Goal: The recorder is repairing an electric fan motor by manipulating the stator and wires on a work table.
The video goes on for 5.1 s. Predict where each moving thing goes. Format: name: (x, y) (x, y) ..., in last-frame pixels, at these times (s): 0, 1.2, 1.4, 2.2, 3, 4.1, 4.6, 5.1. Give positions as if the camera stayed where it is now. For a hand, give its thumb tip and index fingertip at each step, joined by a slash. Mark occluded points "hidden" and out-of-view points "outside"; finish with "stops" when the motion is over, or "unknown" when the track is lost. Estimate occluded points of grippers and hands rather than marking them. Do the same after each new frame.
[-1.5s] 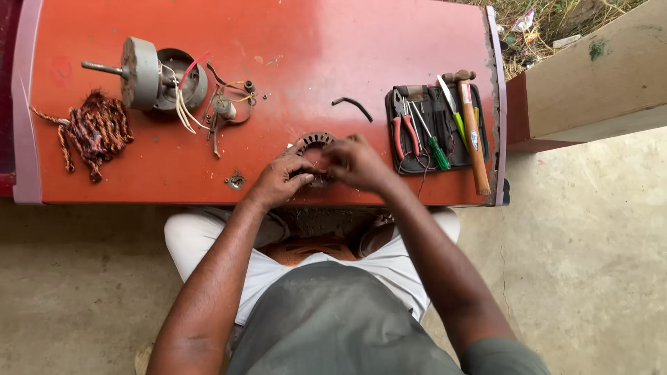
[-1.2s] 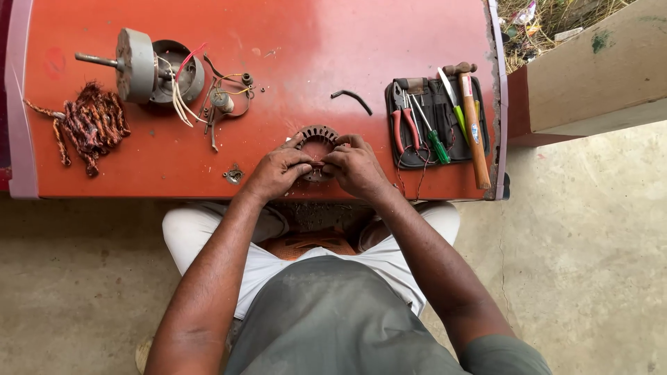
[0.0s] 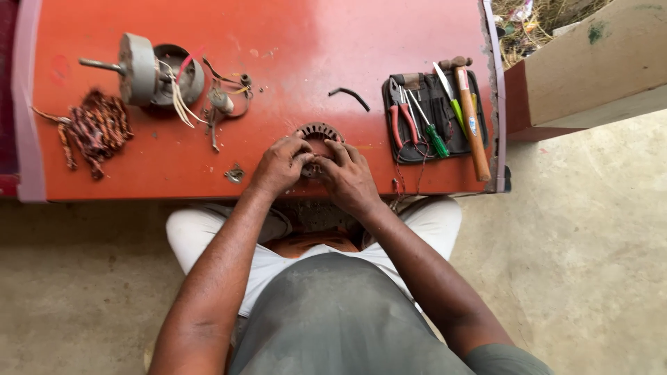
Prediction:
left hand: (309, 155)/(308, 150) (311, 179)/(307, 169) (312, 179)/(306, 170) (314, 180)/(313, 166) (315, 180)/(318, 167) (312, 168)/(310, 158) (311, 169)/(309, 156) (309, 144)/(292, 132)
right hand: (320, 174)/(314, 158) (333, 178)/(326, 161) (333, 178)/(326, 164) (329, 180)/(321, 161) (323, 176)/(322, 166) (323, 167)/(323, 157) (338, 163)/(345, 146) (331, 158)/(336, 156)

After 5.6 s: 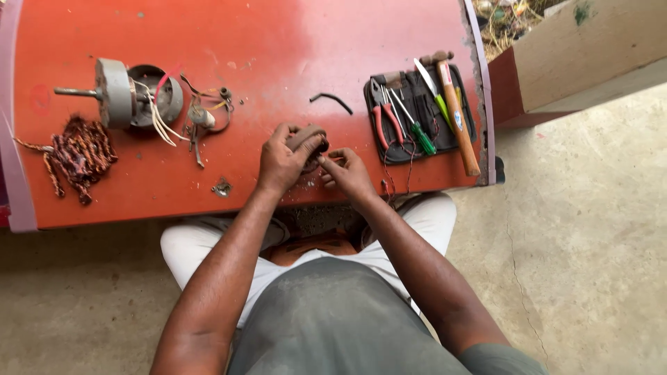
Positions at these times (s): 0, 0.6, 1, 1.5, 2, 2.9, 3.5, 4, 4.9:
ring-shaped motor stator with copper windings: (306, 148) (305, 149) (309, 145) (321, 148) (306, 143) stops
left hand: (318, 139)/(304, 135) (303, 125)/(295, 128) (311, 124)/(301, 124) (327, 134)/(316, 129) (305, 122)/(297, 118) (310, 127)/(304, 124) (306, 130)/(299, 126) (306, 129)/(299, 127) (292, 127)/(287, 127)
right hand: (322, 162)/(328, 150) (312, 167)/(312, 159) (311, 164)/(310, 176) (316, 166)/(313, 179) (312, 165)/(309, 176) (307, 162)/(307, 174) (312, 170)/(311, 180) (299, 183)/(307, 174) (306, 180)/(304, 177)

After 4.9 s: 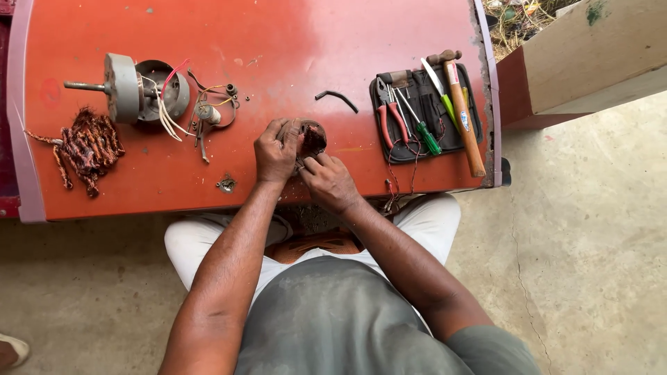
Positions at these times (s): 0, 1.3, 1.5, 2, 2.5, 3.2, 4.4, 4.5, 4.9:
ring-shaped motor stator with copper windings: (307, 143) (323, 151) (332, 158) (331, 159) (329, 159) (327, 159) (332, 157) (332, 156) (323, 164)
left hand: (297, 122)/(292, 122) (308, 156)/(322, 143) (303, 163)/(306, 150) (307, 168)/(307, 162) (308, 171)/(308, 167) (301, 165)/(293, 154) (309, 165)/(309, 170) (306, 168)/(307, 171) (307, 170)/(307, 175)
right hand: (310, 175)/(308, 172) (324, 142)/(325, 139) (335, 161)/(340, 142) (340, 163)/(340, 144) (340, 165)/(338, 145) (337, 165)/(337, 145) (337, 165)/(342, 146) (339, 165)/(344, 146) (329, 156)/(332, 150)

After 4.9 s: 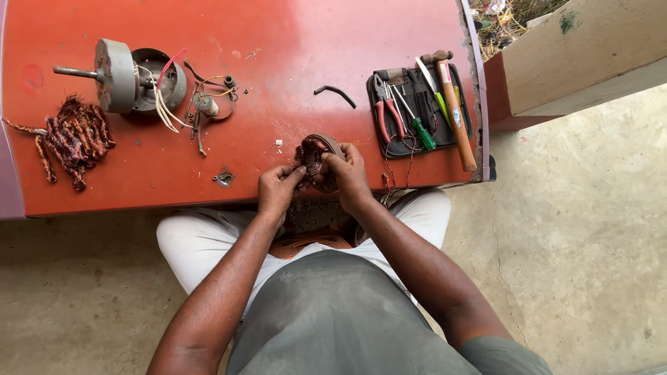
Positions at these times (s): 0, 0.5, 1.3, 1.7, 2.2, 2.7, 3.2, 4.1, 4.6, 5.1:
ring-shaped motor stator with copper windings: (320, 162) (321, 161) (324, 163) (321, 160) (317, 155) (298, 149) (321, 143) (318, 146) (308, 142) (299, 133)
left hand: (303, 169)/(303, 174) (301, 168)/(289, 165) (309, 167)/(306, 168) (298, 165)/(298, 164) (303, 140)/(310, 140) (298, 119)/(293, 117) (301, 173)/(298, 151) (303, 165)/(299, 163) (317, 127)/(301, 130) (294, 106)/(284, 114)
right hand: (327, 154)/(329, 148) (328, 161)/(333, 149) (326, 161)/(335, 150) (329, 154)/(334, 148) (332, 141)/(331, 140) (314, 167)/(314, 153) (326, 141)/(328, 136) (322, 149)/(325, 138) (305, 158)/(303, 136) (304, 166)/(303, 156)

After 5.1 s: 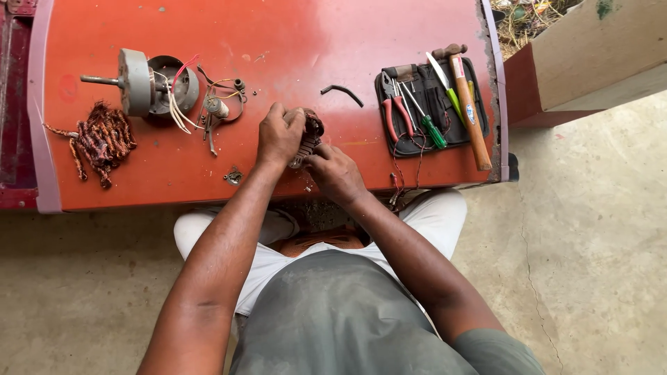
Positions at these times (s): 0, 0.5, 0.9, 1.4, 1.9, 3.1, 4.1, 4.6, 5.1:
ring-shaped motor stator with copper windings: (303, 136) (305, 136) (310, 138) (307, 139) (310, 138) (316, 139) (312, 117) (309, 116) (301, 124)
red-handled pliers: (394, 105) (394, 105) (394, 105) (392, 105) (359, 174) (317, 190) (340, 173) (342, 189) (358, 159)
left hand: (298, 110)/(290, 118) (308, 112)/(291, 121) (309, 112)/(294, 120) (310, 114)/(291, 125) (312, 117)/(296, 126) (325, 124)/(310, 120) (322, 95)/(303, 103) (320, 92)/(298, 101) (316, 95)/(296, 110)
right hand: (307, 168)/(306, 159) (312, 163)/(309, 157) (325, 167)/(322, 161) (382, 133)/(404, 101) (361, 192)/(347, 181) (319, 201)/(308, 198) (340, 189)/(338, 182) (345, 201)/(337, 193) (357, 169)/(371, 148)

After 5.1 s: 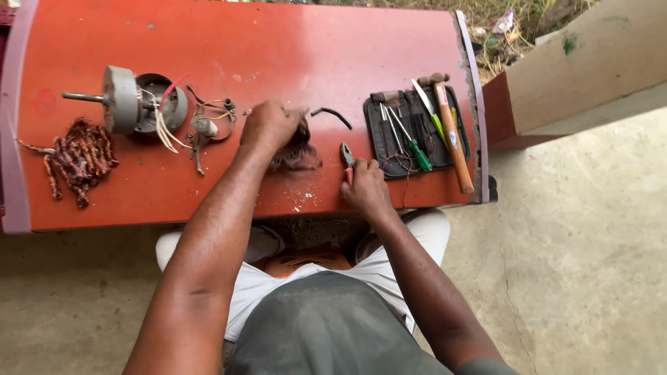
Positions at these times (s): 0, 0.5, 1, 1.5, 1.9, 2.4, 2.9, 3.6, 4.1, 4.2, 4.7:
ring-shaped motor stator with copper windings: (292, 138) (295, 137) (296, 137) (297, 138) (302, 140) (305, 139) (307, 141) (307, 139) (306, 136) stops
red-handled pliers: (349, 173) (361, 171) (361, 171) (352, 169) (340, 185) (333, 168) (336, 166) (333, 168) (327, 170) (326, 169) (327, 176)
left hand: (308, 110)/(287, 124) (306, 106)/(288, 121) (306, 106)/(284, 119) (309, 110)/(287, 119) (324, 120)/(299, 121) (328, 124)/(305, 125) (329, 124)/(307, 125) (329, 121)/(305, 124) (311, 138)/(309, 132) (310, 133)/(300, 124) (303, 131)/(297, 120)
right hand: (348, 182)/(361, 161) (312, 148)/(316, 147) (314, 149)/(316, 152) (349, 178)/(362, 164) (347, 199)/(335, 183) (347, 184)/(340, 167) (349, 180)/(340, 162) (346, 182)/(338, 165) (328, 184)/(328, 176) (323, 184)/(322, 177) (332, 186)/(331, 177)

